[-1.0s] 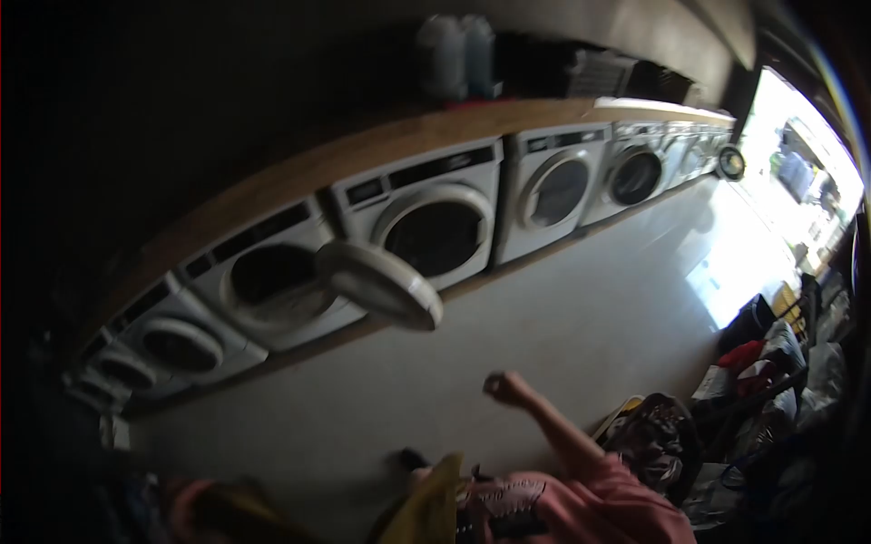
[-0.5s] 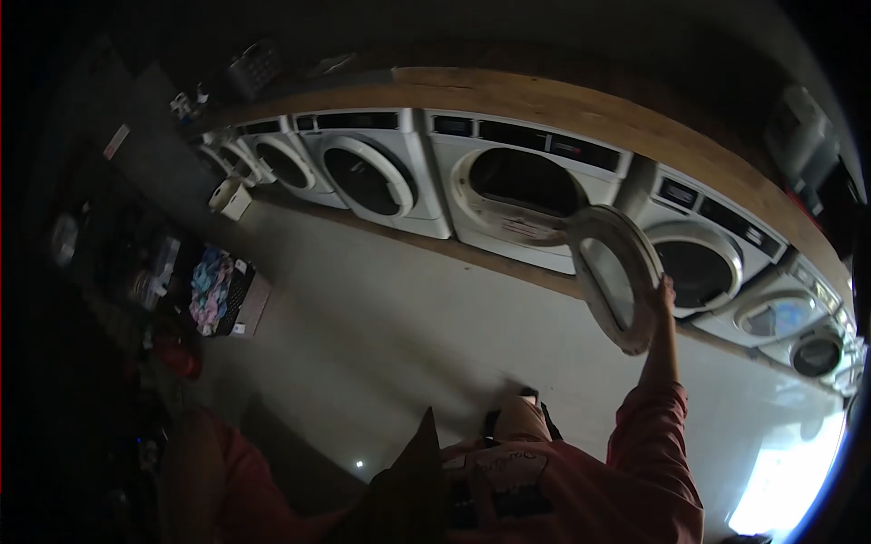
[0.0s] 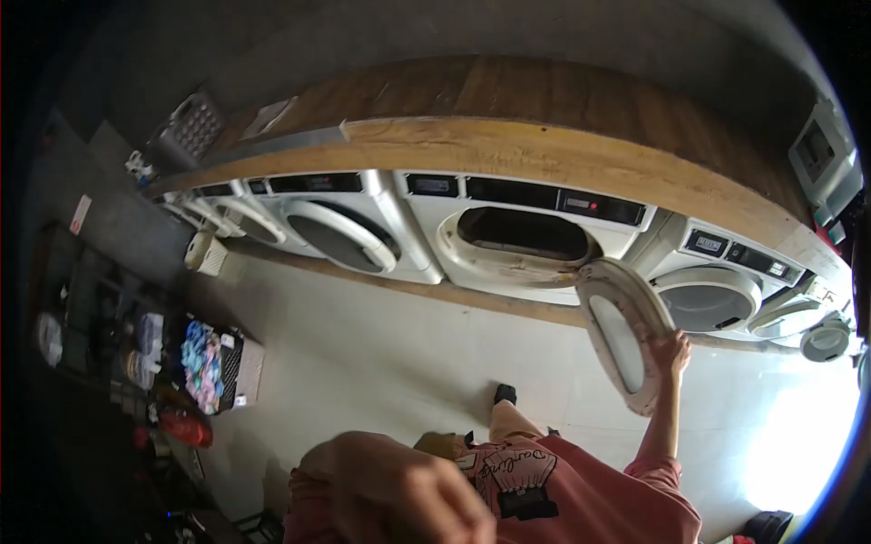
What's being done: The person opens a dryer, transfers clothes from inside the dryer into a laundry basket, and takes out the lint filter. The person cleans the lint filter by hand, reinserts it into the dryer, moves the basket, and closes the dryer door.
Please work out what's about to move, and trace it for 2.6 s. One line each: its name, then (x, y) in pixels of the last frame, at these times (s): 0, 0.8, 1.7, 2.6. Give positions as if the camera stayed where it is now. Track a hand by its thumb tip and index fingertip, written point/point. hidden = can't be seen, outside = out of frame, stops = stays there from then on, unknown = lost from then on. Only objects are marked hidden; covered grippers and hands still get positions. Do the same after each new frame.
round white dryer door: (625, 336) (519, 248) (506, 253) (526, 341)
left hand: outside (403, 260)/(430, 277) (464, 253)/(476, 230) (528, 469)/(541, 449)
right hand: (651, 337)/(676, 335) (518, 294)/(538, 314) (398, 495)/(400, 498) outside

